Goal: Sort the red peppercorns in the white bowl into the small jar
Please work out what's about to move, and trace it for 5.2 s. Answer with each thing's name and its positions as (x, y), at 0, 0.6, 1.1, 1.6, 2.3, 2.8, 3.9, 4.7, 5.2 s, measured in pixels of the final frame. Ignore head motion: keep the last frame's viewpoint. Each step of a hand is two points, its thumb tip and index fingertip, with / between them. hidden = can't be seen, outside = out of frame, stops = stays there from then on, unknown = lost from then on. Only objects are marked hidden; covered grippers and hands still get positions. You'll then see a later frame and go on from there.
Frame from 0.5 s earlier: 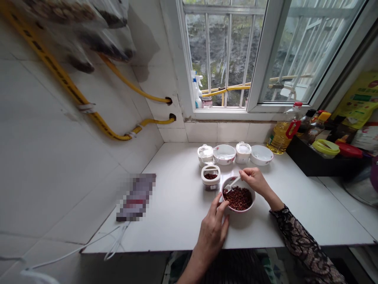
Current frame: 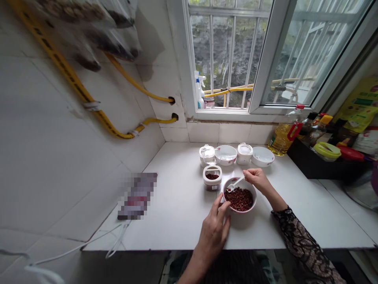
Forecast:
small white plastic spoon: (236, 183) (219, 171) (235, 182) (235, 186) (236, 185) (237, 183) (237, 181) (237, 185) (238, 180)
right hand: (241, 171)/(247, 181) (225, 165)/(230, 174) (239, 174)/(248, 183) (239, 174)/(250, 183) (241, 172)/(249, 183) (242, 171)/(250, 182) (241, 171)/(250, 182) (242, 173)/(252, 182) (243, 168)/(250, 180)

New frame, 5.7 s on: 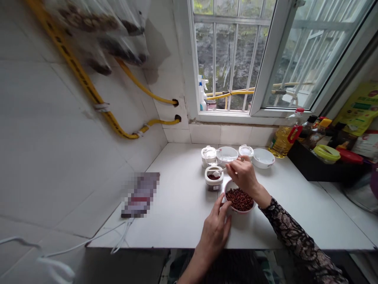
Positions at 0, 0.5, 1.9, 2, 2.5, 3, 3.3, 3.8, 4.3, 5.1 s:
small white plastic spoon: (221, 170) (237, 184) (227, 164) (221, 169) (239, 181) (239, 185) (238, 186) (238, 186) (237, 186) (221, 171)
right hand: (228, 163)/(233, 174) (240, 174)/(248, 184) (236, 158)/(240, 170) (228, 163)/(233, 173) (242, 172)/(251, 182) (244, 172)/(253, 182) (243, 172)/(254, 182) (242, 173)/(253, 182) (241, 174)/(251, 184) (227, 164)/(232, 173)

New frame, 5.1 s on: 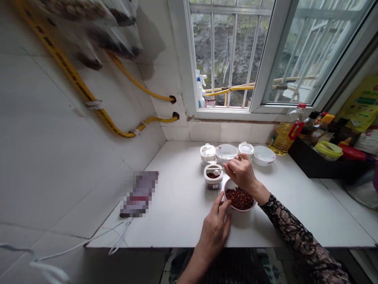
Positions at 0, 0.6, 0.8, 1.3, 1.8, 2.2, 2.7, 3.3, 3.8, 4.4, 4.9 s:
small white plastic spoon: (220, 170) (236, 184) (237, 184) (239, 183) (231, 165) (228, 168) (236, 184) (239, 184) (240, 182) (226, 162) (236, 171)
right hand: (226, 162)/(232, 172) (239, 173)/(248, 182) (243, 171)/(253, 180) (244, 169)/(250, 180) (240, 156)/(243, 168) (236, 161)/(241, 173) (239, 173)/(247, 184) (245, 171)/(252, 182) (244, 169)/(251, 181) (235, 152)/(239, 165) (243, 161)/(249, 172)

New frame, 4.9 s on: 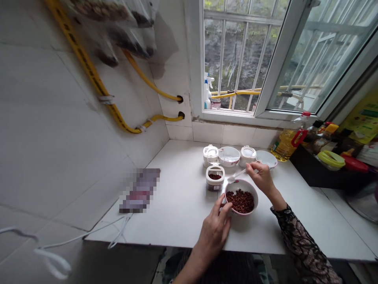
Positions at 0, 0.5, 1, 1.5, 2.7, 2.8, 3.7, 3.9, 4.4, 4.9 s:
small white plastic spoon: (238, 174) (239, 186) (240, 185) (241, 182) (237, 187) (237, 186) (241, 186) (241, 186) (238, 174) (234, 169)
right hand: (246, 164)/(252, 176) (243, 174)/(253, 184) (245, 172)/(251, 183) (245, 170)/(251, 182) (241, 177)/(248, 187) (240, 176)/(249, 187) (247, 173)/(252, 185) (246, 173)/(252, 185) (245, 163)/(250, 176) (242, 164)/(246, 175)

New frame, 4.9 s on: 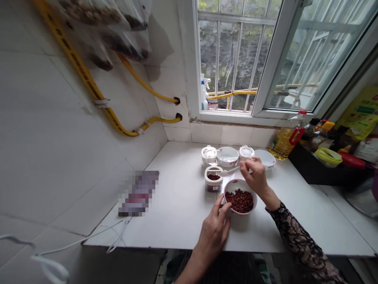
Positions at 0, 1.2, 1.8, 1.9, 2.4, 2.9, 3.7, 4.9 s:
small white plastic spoon: (232, 170) (239, 185) (239, 178) (235, 172) (233, 171) (236, 187) (235, 188) (232, 168)
right hand: (239, 164)/(244, 175) (244, 172)/(250, 184) (244, 166)/(250, 178) (243, 161)/(247, 173) (241, 163)/(247, 175) (239, 176)/(248, 187) (240, 176)/(249, 187) (240, 159)/(244, 172)

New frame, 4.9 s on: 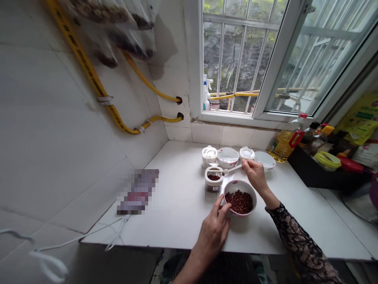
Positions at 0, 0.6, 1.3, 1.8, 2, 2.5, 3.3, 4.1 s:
small white plastic spoon: (233, 169) (239, 178) (239, 187) (239, 187) (240, 186) (240, 180) (235, 172) (238, 187)
right hand: (241, 160)/(244, 173) (246, 168)/(252, 180) (245, 174)/(250, 186) (245, 174)/(251, 186) (245, 174)/(251, 185) (245, 169)/(252, 181) (243, 163)/(246, 174) (243, 175)/(250, 186)

